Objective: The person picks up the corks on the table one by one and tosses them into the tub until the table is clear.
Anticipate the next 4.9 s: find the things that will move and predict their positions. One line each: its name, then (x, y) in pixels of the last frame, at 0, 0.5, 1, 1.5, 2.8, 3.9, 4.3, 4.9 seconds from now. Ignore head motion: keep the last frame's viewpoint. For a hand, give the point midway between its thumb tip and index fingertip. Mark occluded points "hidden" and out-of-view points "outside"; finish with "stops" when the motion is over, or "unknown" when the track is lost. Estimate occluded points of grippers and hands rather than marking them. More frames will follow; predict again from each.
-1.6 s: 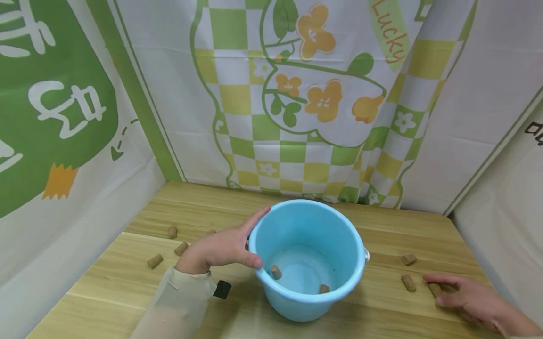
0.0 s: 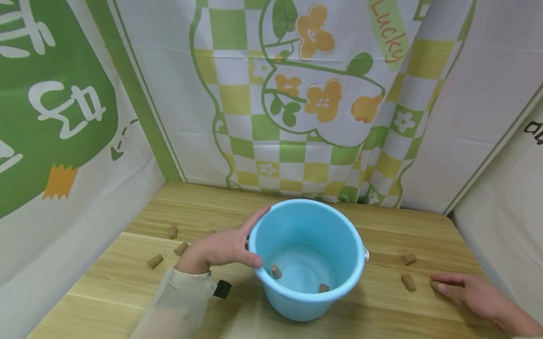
brown cork: (437, 286) (437, 286) (436, 286) (436, 284) (415, 232) (364, 224) (356, 226) (346, 228)
right hand: (422, 276) (423, 276) (423, 276) (422, 274) (408, 226) (354, 221) (343, 222) (332, 227)

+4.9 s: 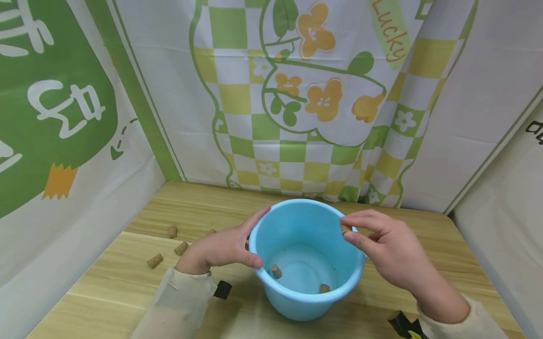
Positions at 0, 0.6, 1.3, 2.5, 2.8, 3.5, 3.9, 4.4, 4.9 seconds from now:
brown cork: (346, 229) (342, 231) (337, 232) (309, 274) (302, 286) stops
right hand: (333, 227) (326, 229) (323, 230) (339, 220) (363, 214) (399, 222) (408, 236) (411, 256) (407, 267)

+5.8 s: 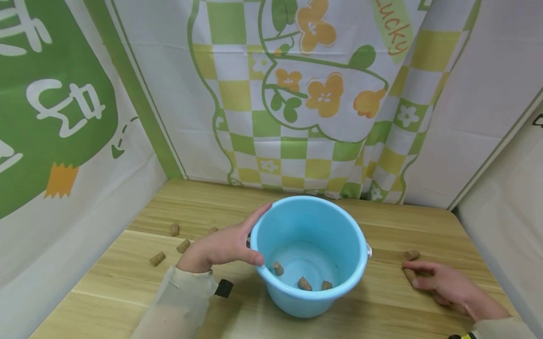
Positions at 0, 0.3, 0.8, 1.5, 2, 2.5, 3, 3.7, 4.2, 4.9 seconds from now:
brown cork: (411, 276) (412, 274) (412, 274) (410, 273) (405, 260) (404, 237) (385, 209) (354, 207) (338, 208) (299, 259)
right hand: (394, 269) (394, 268) (394, 270) (394, 265) (398, 251) (396, 230) (377, 205) (343, 205) (327, 209) (333, 207)

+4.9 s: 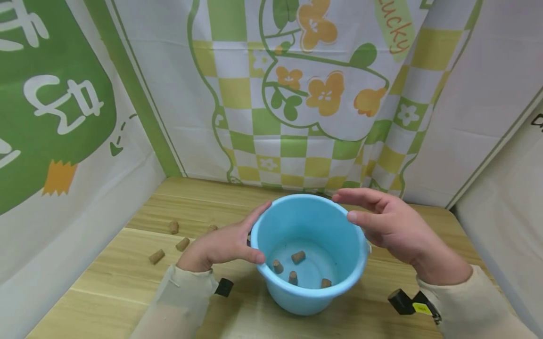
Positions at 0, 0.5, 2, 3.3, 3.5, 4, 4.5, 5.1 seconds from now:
brown cork: (410, 253) (410, 253) (410, 253) (410, 252) (409, 246) (404, 220) (383, 203) (364, 211)
right hand: (333, 206) (367, 195) (408, 244) (396, 243) (399, 242) (393, 217) (375, 200) (354, 207)

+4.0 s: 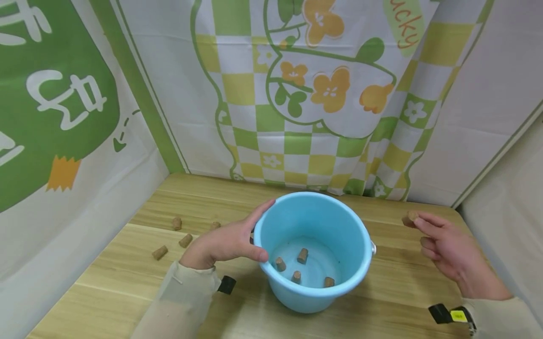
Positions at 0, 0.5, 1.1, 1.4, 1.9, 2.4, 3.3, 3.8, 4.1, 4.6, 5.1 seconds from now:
brown cork: (410, 219) (389, 202) (370, 210) (358, 215) (344, 221) (313, 266) stops
right hand: (399, 216) (381, 200) (359, 206) (348, 211) (336, 214) (342, 212) (347, 221) (342, 234) (345, 237) stops

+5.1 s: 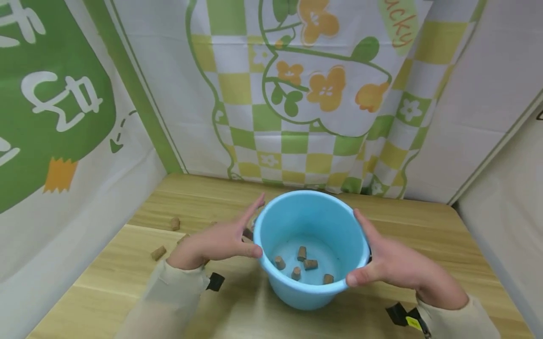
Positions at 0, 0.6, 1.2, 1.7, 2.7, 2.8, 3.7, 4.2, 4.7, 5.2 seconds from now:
brown cork: (159, 253) (159, 253) (159, 253) (159, 253) (160, 251) (160, 251) (160, 249) (161, 246) (165, 227) (188, 213)
left hand: (258, 218) (177, 208) (152, 228) (153, 243) (156, 248) (156, 247) (156, 247) (160, 241) (158, 226) (180, 210)

